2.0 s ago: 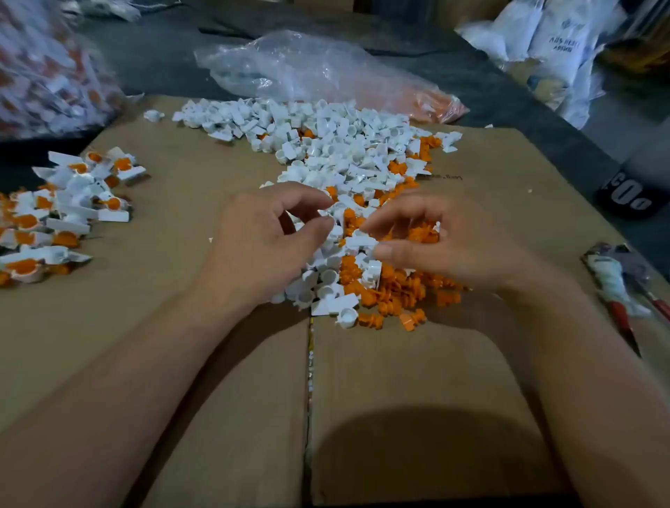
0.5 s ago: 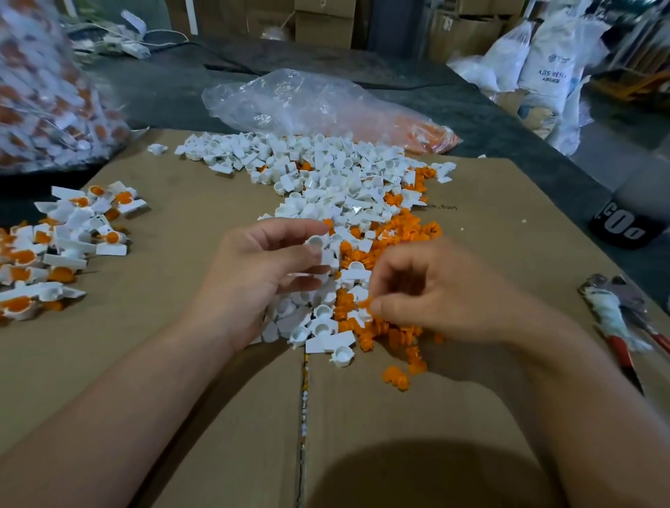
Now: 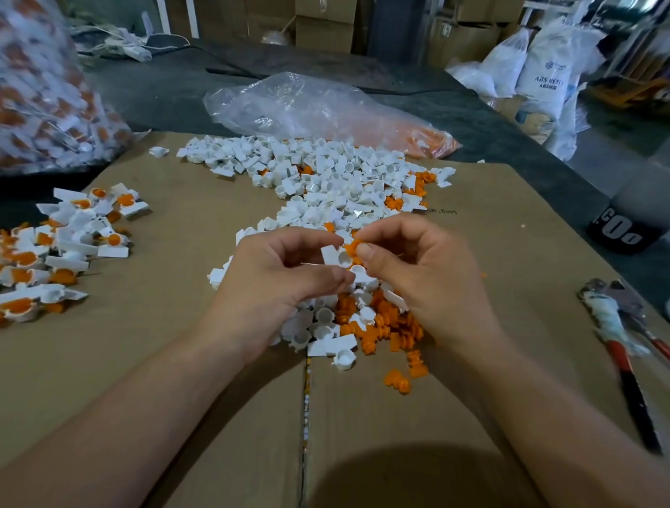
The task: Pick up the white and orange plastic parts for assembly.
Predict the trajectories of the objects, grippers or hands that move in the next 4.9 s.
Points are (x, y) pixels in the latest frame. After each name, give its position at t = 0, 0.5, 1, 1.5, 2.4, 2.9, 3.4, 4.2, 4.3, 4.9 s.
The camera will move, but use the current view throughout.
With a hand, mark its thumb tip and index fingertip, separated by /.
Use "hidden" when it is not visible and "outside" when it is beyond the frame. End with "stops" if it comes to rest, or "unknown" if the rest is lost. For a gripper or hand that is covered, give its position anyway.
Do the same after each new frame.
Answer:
white plastic part: (334, 257) (334, 253) (349, 265) (348, 263) (337, 249) (342, 255) (333, 254) stops
orange plastic cap: (354, 249) (351, 251) (361, 264) (360, 262) (349, 254) (352, 262) (343, 262) (344, 261) (345, 260) (348, 265)
left hand: (358, 282)/(355, 240) (342, 267)/(352, 237) (356, 286)/(363, 253) (359, 282)/(361, 245) (349, 258)/(360, 233) (358, 265)/(353, 250) (343, 274)/(337, 268) (342, 272)/(335, 265) (342, 271)/(334, 261) (345, 275)/(337, 266)
right hand: (347, 248)/(351, 241) (348, 252)/(352, 261) (356, 270)/(364, 284) (351, 263)/(366, 278) (336, 265)/(335, 236) (329, 276)/(348, 249) (335, 275)/(333, 248) (334, 275)/(334, 245) (335, 274)/(339, 229) (342, 271)/(338, 227)

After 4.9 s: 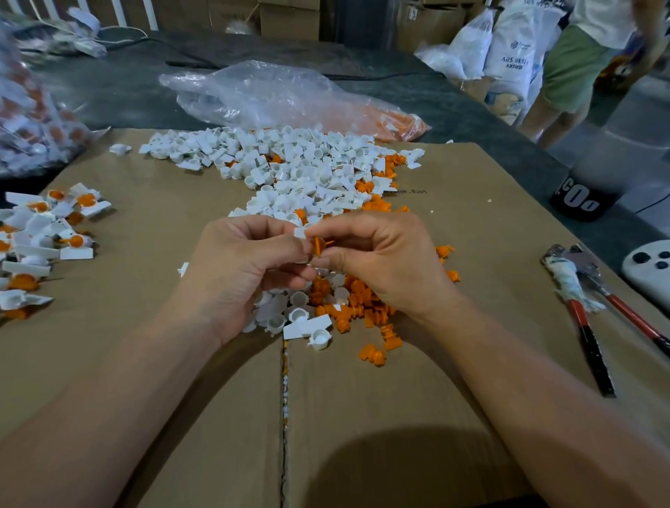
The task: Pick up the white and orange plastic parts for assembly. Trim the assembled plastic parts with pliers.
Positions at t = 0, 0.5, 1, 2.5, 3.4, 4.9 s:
red-handled pliers: (589, 294) (589, 294) (589, 294) (501, 263) (444, 191) (367, 211)
white plastic part: (303, 236) (302, 239) (293, 225) (294, 226) (292, 220) (303, 215)
orange plastic cap: (318, 246) (316, 251) (304, 233) (304, 234) (305, 228) (311, 227)
left hand: (315, 255)/(308, 247) (315, 258)/(310, 253) (303, 242)/(296, 240) (301, 242)/(293, 234) (306, 238)/(299, 233) (311, 228)/(302, 221)
right hand: (314, 253)/(306, 209) (315, 257)/(305, 222) (350, 209)/(353, 184) (440, 242)/(471, 216) (364, 209)/(362, 149) (378, 229)/(376, 195)

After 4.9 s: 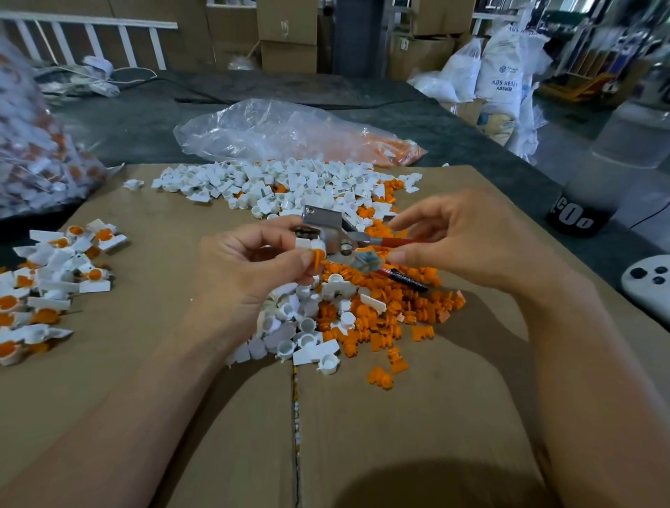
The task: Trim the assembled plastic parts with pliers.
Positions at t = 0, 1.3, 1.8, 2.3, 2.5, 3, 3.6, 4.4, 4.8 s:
red-handled pliers: (368, 249) (391, 191) (366, 200) (339, 222) (333, 222) (334, 217) (352, 177) (301, 211) (314, 220)
white plastic part: (309, 248) (272, 221) (273, 220) (270, 226) (265, 223) (265, 222) (264, 222) (297, 237) (301, 238)
orange plastic cap: (317, 259) (284, 228) (285, 223) (281, 225) (275, 221) (274, 220) (266, 218) (303, 233) (306, 234)
left hand: (316, 260)/(308, 254) (282, 236)/(280, 238) (283, 232)/(281, 230) (282, 235)/(282, 225) (278, 229)/(279, 221) (276, 228)/(277, 220) (277, 232)/(273, 219) (311, 254)/(307, 235) (319, 245)/(310, 231)
right hand: (379, 258)/(376, 225) (377, 210)/(388, 215) (363, 224)/(378, 225) (344, 242)/(366, 238) (340, 249)/(358, 234) (347, 243)/(352, 205) (366, 204)/(370, 234) (302, 291)/(317, 189) (331, 259)/(333, 221)

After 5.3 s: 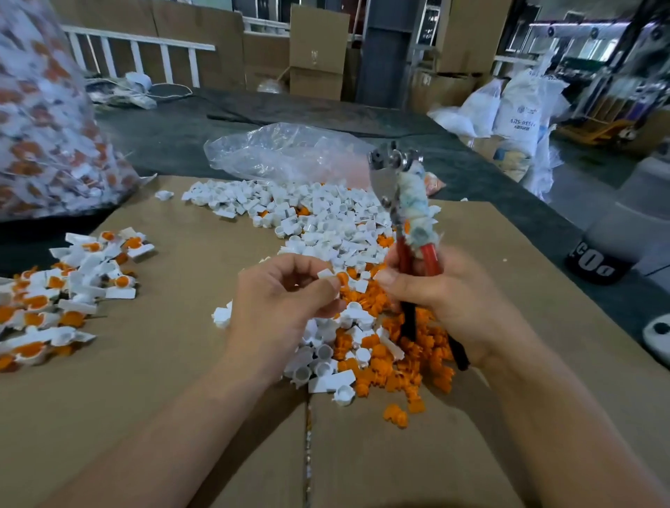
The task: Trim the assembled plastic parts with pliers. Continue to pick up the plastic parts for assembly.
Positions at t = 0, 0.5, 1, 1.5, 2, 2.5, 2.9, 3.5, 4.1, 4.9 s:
red-handled pliers: (414, 230) (397, 240) (396, 232) (359, 264) (355, 273) (348, 281) (342, 280) (399, 249) (410, 254) (405, 271)
white plastic part: (328, 275) (340, 286) (309, 256) (284, 239) (288, 242) (285, 251) (277, 250) (146, 240) (144, 262) (143, 292)
orange plastic cap: (341, 279) (352, 290) (320, 255) (292, 234) (296, 241) (293, 250) (285, 248) (134, 241) (134, 259) (135, 284)
left hand: (337, 279)/(334, 278) (349, 289)/(343, 288) (320, 258)/(315, 257) (294, 245)/(299, 242) (300, 248)/(297, 242) (299, 254)/(292, 248) (293, 249)/(288, 248) (147, 237)/(160, 241) (167, 239)/(166, 240) (263, 307)/(267, 301)
right hand: (367, 275)/(382, 268) (344, 288)/(364, 275) (375, 274)/(380, 272) (366, 293)/(365, 244) (363, 306)/(359, 285) (352, 304)/(361, 297) (352, 306)/(365, 303) (393, 272)/(403, 241) (398, 278)/(421, 247) (381, 298)/(407, 253)

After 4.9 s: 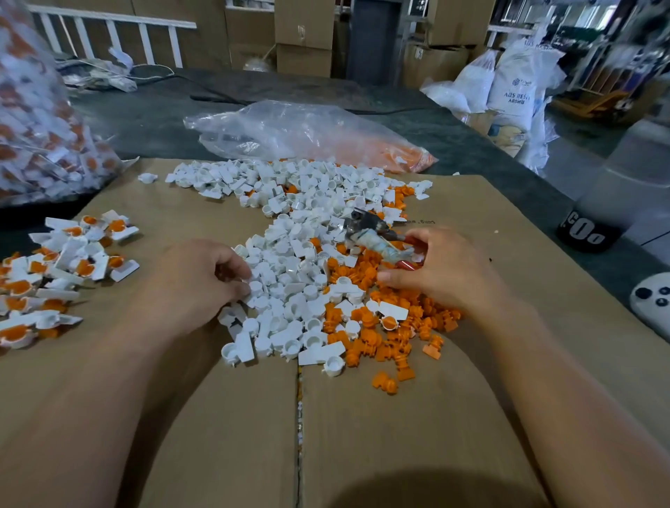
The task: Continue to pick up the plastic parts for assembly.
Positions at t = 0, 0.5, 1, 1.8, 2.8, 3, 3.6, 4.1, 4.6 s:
red-handled pliers: (393, 243) (378, 253) (346, 236) stops
white plastic part: (245, 285) (263, 255) (260, 233) (298, 249) (312, 253) (314, 254) (319, 259) (317, 260) (319, 267)
orange plastic cap: hidden hidden hidden hidden (348, 261) (337, 266) (350, 254) (327, 269) (327, 272)
left hand: (252, 285)/(254, 278) (265, 254)/(267, 243) (261, 240)/(275, 214) (289, 257)/(304, 234) (306, 281)/(312, 255) (308, 282)/(317, 260) (316, 289)/(325, 269) (321, 291)/(318, 266) (322, 294)/(318, 271)
right hand: (370, 271)/(396, 227) (358, 278)/(388, 233) (353, 263)/(353, 257) (356, 315)/(335, 301) (343, 259)/(338, 247) (334, 277)/(327, 254) (344, 261)/(343, 249) (326, 269)/(322, 257) (328, 273)/(319, 265)

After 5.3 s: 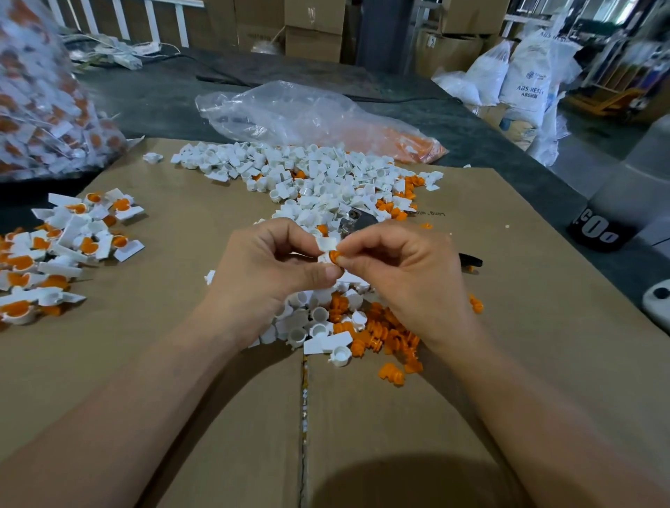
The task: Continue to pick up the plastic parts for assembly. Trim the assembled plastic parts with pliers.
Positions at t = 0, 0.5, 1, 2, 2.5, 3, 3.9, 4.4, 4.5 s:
white plastic part: (326, 258) (329, 237) (336, 240) (319, 248) (317, 252) (316, 247) (319, 253) (314, 248) (314, 247)
orange plastic cap: (335, 257) (336, 249) (348, 247) (331, 257) (331, 262) (330, 257) (332, 263) (327, 257) (326, 257)
left hand: (342, 280)/(332, 256) (346, 262)/(337, 242) (361, 278)/(348, 243) (332, 269)/(326, 265) (329, 275)/(319, 262) (325, 271)/(318, 262) (327, 275)/(321, 268) (325, 270)/(318, 263) (325, 268)/(318, 261)
right hand: (335, 253)/(333, 243) (344, 258)/(344, 228) (340, 263)/(334, 228) (320, 272)/(318, 238) (328, 265)/(321, 237) (328, 268)/(323, 232) (327, 269)/(319, 236) (393, 219)/(395, 202) (400, 228)/(408, 207)

